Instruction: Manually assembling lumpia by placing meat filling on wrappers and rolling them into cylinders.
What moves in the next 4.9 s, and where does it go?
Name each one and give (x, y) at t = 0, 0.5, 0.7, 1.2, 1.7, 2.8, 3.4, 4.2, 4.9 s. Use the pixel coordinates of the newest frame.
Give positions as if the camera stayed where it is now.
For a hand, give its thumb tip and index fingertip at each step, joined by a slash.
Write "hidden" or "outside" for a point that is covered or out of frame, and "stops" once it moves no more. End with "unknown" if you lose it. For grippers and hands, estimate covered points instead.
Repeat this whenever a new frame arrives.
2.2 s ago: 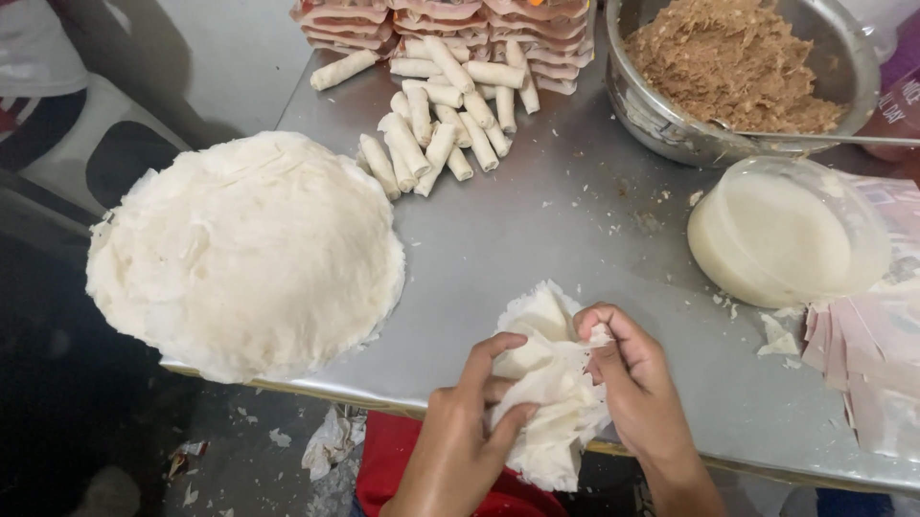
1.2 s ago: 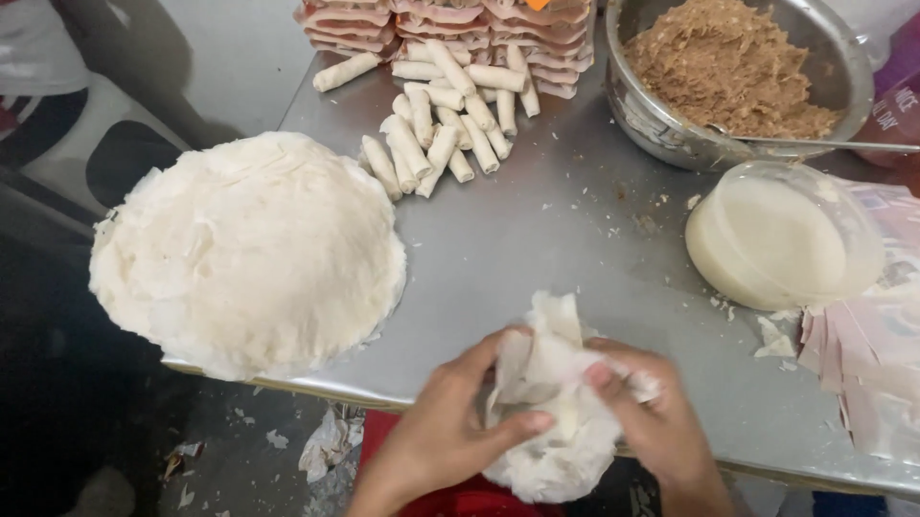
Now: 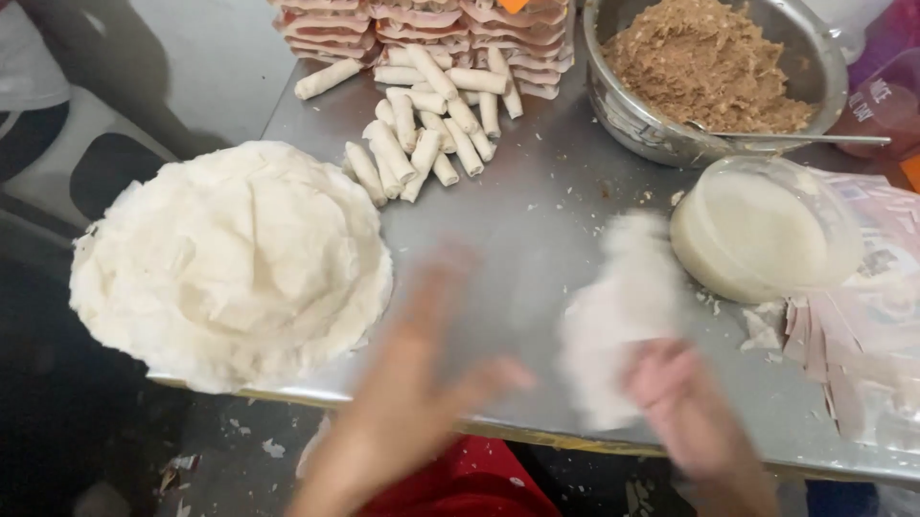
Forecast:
thin white lumpia wrapper: (621, 323) (499, 405) (535, 409) (571, 314) (511, 345) (518, 349) (518, 334) stops
metal fork: (786, 136) (786, 136) (786, 136) (786, 136) (786, 136) (786, 136) (786, 136) (748, 142) (731, 86)
left hand: (521, 371)/(474, 252) (527, 326)/(534, 326) (552, 352)/(577, 354) (521, 276)/(527, 250) (573, 433)/(562, 371) (539, 430)/(560, 398) (494, 398)/(520, 385) (508, 407)/(519, 392) (483, 399)/(510, 388)
right hand: (680, 373)/(661, 361) (610, 331)/(592, 343) (566, 398)/(569, 393) (686, 245)/(682, 214) (534, 356)/(507, 311) (558, 293)/(531, 257) (554, 287)/(534, 247) (738, 136)/(754, 143) (736, 89)/(795, 91)

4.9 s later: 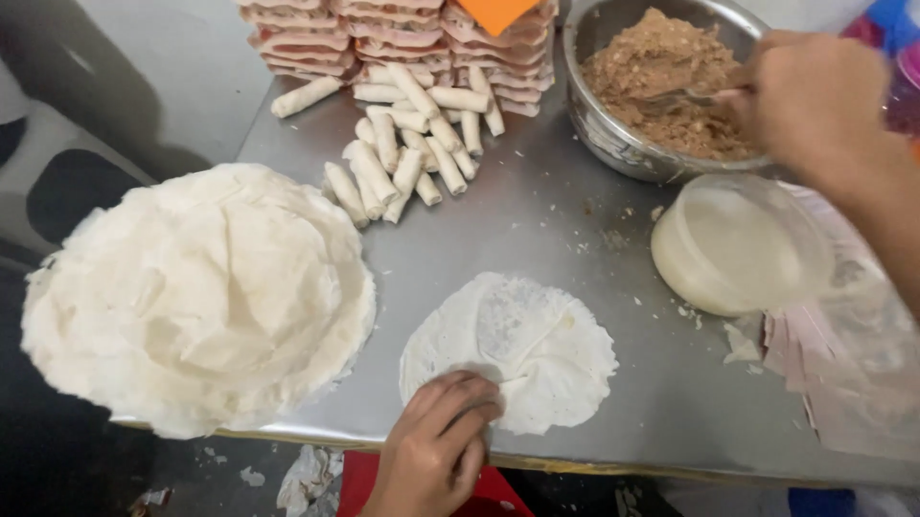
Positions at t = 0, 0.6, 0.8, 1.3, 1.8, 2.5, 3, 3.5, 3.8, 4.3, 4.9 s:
thin white lumpia wrapper: (509, 352) (511, 354) (508, 348) (510, 350) (510, 353) (506, 339) (510, 328) (502, 330) (507, 319) (503, 314) (510, 318)
metal fork: (704, 98) (699, 175) (595, 347) (586, 357) (733, 102) (761, 156) stops
dollop of brown meat filling: hidden (629, 162) (533, 373) (521, 392) (515, 394) hidden hidden hidden hidden hidden hidden
left hand: (472, 423)/(500, 411) (489, 438)/(507, 415) (525, 398)/(525, 342) (508, 414)/(499, 386) (472, 419)/(484, 405) (491, 395)/(492, 392) (451, 375)/(462, 353) (490, 389)/(505, 348) (499, 364)/(514, 346) (450, 307)/(450, 282) (486, 335)/(490, 314)
right hand: (708, 100)/(763, 102) (732, 179)/(718, 181) (599, 345)/(613, 355) (608, 339)/(629, 349) (768, 102)/(754, 122) (538, 402)/(528, 381) (552, 364)/(549, 365) (526, 372)/(493, 327) (509, 378)/(525, 362) (528, 302)/(511, 301) (534, 319)/(520, 318)

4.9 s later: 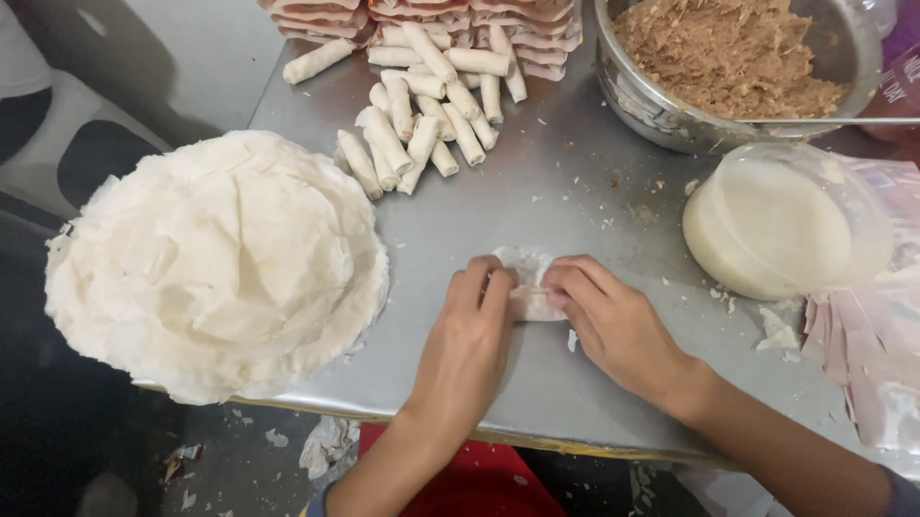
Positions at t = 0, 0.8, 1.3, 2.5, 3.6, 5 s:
thin white lumpia wrapper: (529, 292) (517, 284) (525, 257) (530, 271) (490, 91) (490, 91)
thin white lumpia wrapper: (244, 250) (244, 250) (244, 250) (244, 250) (222, 257) (616, 367)
left hand: (503, 309)/(508, 287) (509, 298)/(517, 283) (491, 255)/(499, 250) (584, 215)/(568, 173) (138, 256)/(144, 246) (511, 327)/(518, 250)
right hand: (555, 294)/(540, 293) (544, 288)/(540, 284) (543, 243)/(538, 244) (609, 203)/(594, 192) (576, 251)/(552, 253) (713, 279)/(696, 290)

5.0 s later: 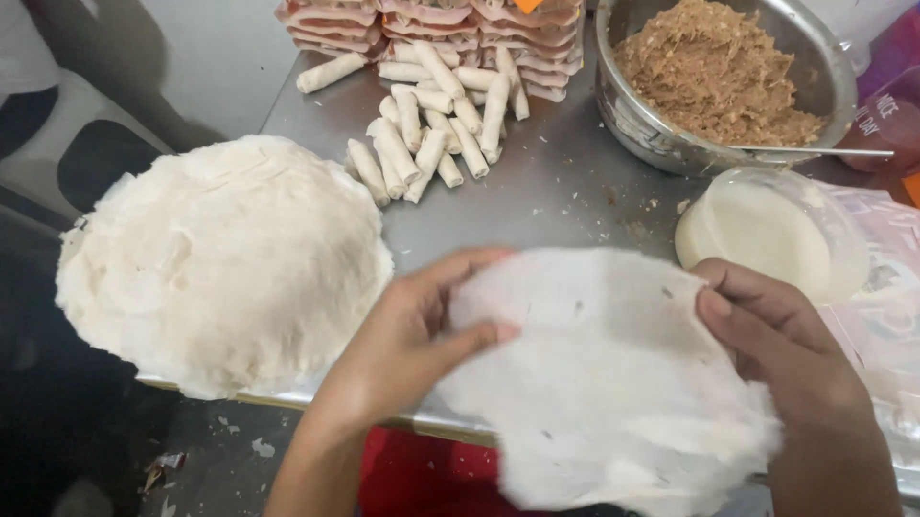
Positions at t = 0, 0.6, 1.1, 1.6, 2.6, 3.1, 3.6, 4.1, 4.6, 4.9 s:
thin white lumpia wrapper: (611, 373) (518, 331) (527, 340) (514, 331) (520, 354) stops
metal fork: (798, 149) (798, 149) (798, 149) (798, 149) (855, 67) (824, 105) (838, 86) (853, 66) (783, 115) (780, 86)
left hand: (514, 332)/(521, 260) (564, 426)/(540, 413) (523, 367)/(510, 364) (560, 462)/(545, 419) (667, 233)/(716, 163) (676, 113)/(656, 116) (682, 116)/(659, 122) (675, 118)/(650, 137) (677, 118)/(655, 135) (670, 129)/(637, 121)
right hand: (701, 294)/(685, 304) (799, 199)/(748, 210) (767, 201)/(713, 200) (489, 402)/(445, 352) (895, 81)/(910, 71) (795, 114)/(870, 119) (746, 112)/(786, 137) (917, 59)/outside (798, 104)/(799, 111) (724, 100)/(743, 113)

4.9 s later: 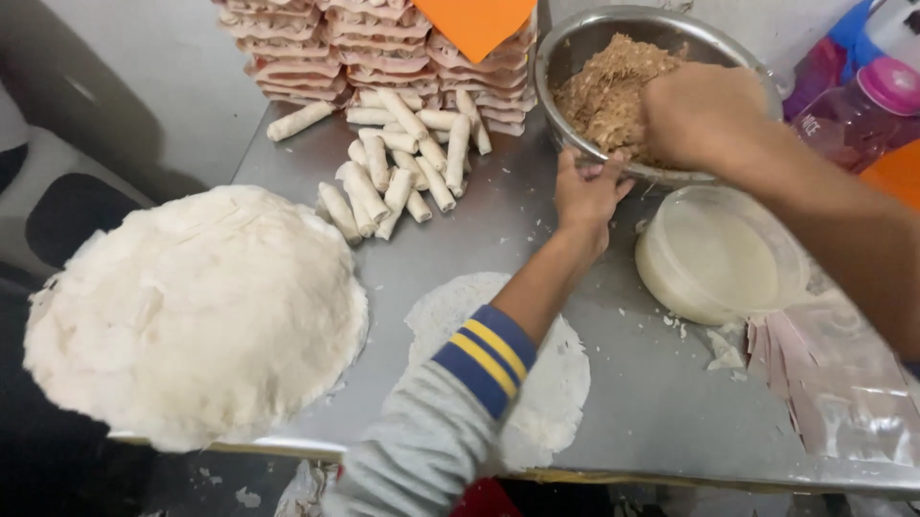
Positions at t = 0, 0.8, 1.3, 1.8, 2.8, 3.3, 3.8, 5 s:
thin white lumpia wrapper: (496, 373) (490, 360) (487, 363) (493, 368) (504, 368) (522, 335) (494, 340) (496, 326)
metal fork: (702, 113) (690, 48) (659, 157) (569, 374) (584, 305) (750, 163) stops
dollop of brown meat filling: hidden hidden (617, 140) (524, 411) (518, 411) hidden hidden hidden
left hand: (616, 154)/(587, 147) (543, 444)/(537, 377) (526, 473)/(520, 405) (509, 421)/(519, 397) (506, 455)/(505, 397) (486, 345)/(489, 299) (476, 395)/(483, 377) (498, 361)/(499, 344)
right hand: (656, 127)/(676, 138) (751, 77)/(726, 68) (661, 151)/(659, 161) (585, 360)/(594, 369) (631, 287)/(626, 298) (636, 216)/(619, 222) (540, 381)/(521, 366) (505, 369)/(505, 362)

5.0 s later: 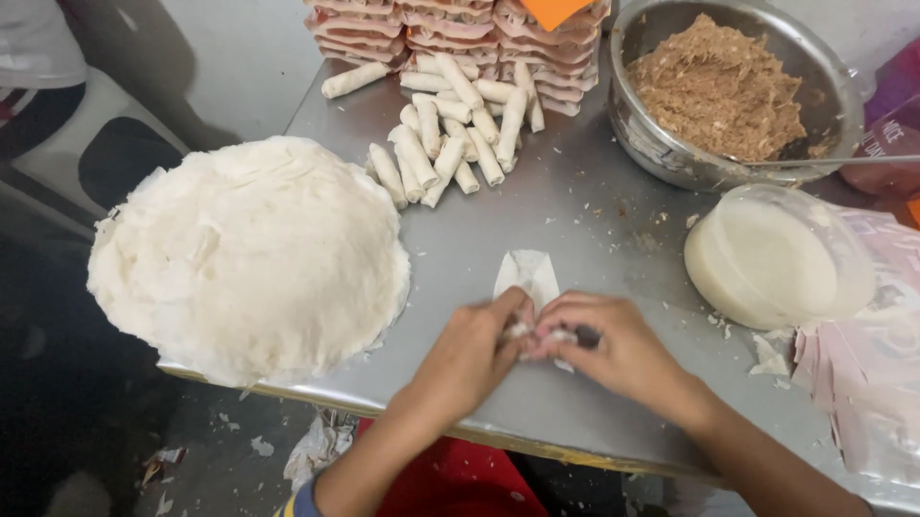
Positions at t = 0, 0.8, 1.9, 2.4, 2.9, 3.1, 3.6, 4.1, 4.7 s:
thin white lumpia wrapper: (529, 309) (534, 301) (543, 248) (506, 357) (531, 279) (493, 149) (449, 99) stops
thin white lumpia wrapper: hidden hidden hidden hidden hidden hidden (264, 262) (482, 368) (576, 350)
left hand: (528, 344)/(531, 328) (530, 329)/(526, 299) (517, 259)/(524, 241) (557, 367)/(542, 310) (547, 281)/(555, 237) (498, 205)/(507, 173) (257, 210)/(211, 155) (434, 363)/(447, 322) (504, 389)/(515, 373)
right hand: (535, 354)/(535, 346) (536, 313)/(539, 300) (549, 243)/(543, 242) (575, 236)/(561, 215) (594, 221)/(579, 204) (586, 227)/(570, 212) (589, 239)/(569, 222) (543, 356)/(525, 253) (499, 407)/(509, 388)

